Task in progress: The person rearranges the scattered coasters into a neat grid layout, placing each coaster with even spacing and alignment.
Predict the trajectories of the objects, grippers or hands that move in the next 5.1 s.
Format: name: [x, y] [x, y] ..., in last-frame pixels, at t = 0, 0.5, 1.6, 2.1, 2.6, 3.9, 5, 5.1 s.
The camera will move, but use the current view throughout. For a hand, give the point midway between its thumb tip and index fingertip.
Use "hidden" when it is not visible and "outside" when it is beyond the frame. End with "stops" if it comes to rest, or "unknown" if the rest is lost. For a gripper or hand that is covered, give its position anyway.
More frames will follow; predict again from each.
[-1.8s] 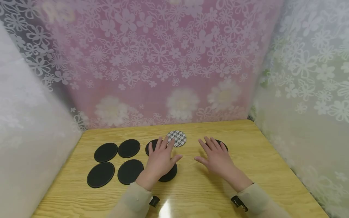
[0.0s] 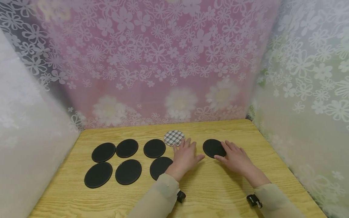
round black coaster: [214, 148] [214, 148] [215, 148] [215, 149] [215, 148] [205, 154] stops
left hand: [203, 148] [206, 149] [211, 153] [211, 152] [212, 151] [200, 157] stops
right hand: [221, 148] [223, 149] [225, 151] [224, 152] [224, 151] [214, 157] stops

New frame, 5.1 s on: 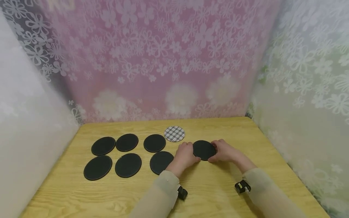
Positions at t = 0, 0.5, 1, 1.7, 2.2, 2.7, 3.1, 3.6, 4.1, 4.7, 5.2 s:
left hand: [200, 153] [200, 152] [201, 152] [194, 141] [182, 133] [177, 132] [176, 132] [175, 135] stops
right hand: [213, 152] [213, 152] [214, 152] [208, 139] [200, 133] [192, 132] [189, 133] [187, 134] stops

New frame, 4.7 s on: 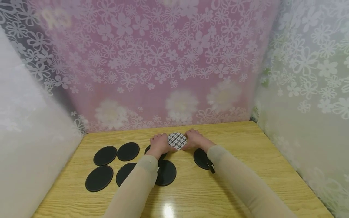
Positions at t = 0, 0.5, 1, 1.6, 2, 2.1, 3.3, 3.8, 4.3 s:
black and white plaid coaster: [177, 141] [177, 139] [183, 137] [192, 137] [198, 137] [198, 137] [200, 139] stops
left hand: [175, 143] [176, 142] [180, 139] [189, 138] [195, 138] [195, 139] stops
right hand: [187, 142] [187, 141] [192, 140] [201, 138] [207, 138] [208, 138] [211, 139] stops

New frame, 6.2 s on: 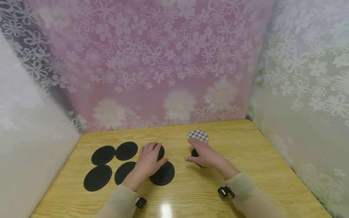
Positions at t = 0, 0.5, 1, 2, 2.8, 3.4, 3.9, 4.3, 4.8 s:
left hand: [168, 151] [168, 155] [167, 161] [162, 173] [160, 173] [160, 173] [161, 172] [162, 170] [163, 169]
right hand: [190, 148] [186, 153] [180, 160] [175, 169] [173, 171] [174, 172] [174, 172] [175, 170] [175, 167]

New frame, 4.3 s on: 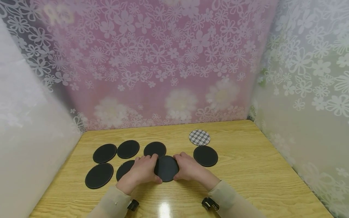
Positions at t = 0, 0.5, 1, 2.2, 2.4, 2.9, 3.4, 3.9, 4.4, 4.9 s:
round black coaster: [166, 168] [167, 167] [171, 161] [180, 156] stops
left hand: [164, 169] [165, 168] [169, 162] [178, 156] stops
right hand: [177, 169] [177, 166] [182, 161] [190, 155] [190, 155] [190, 156] stops

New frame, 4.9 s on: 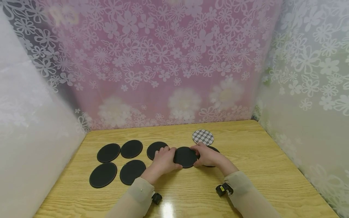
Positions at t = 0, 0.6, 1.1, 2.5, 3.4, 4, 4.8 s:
left hand: [183, 158] [181, 153] [175, 147] [159, 151] [157, 153] [157, 152] [158, 149]
right hand: [195, 157] [195, 154] [192, 147] [171, 147] [168, 151] [168, 152] [169, 148]

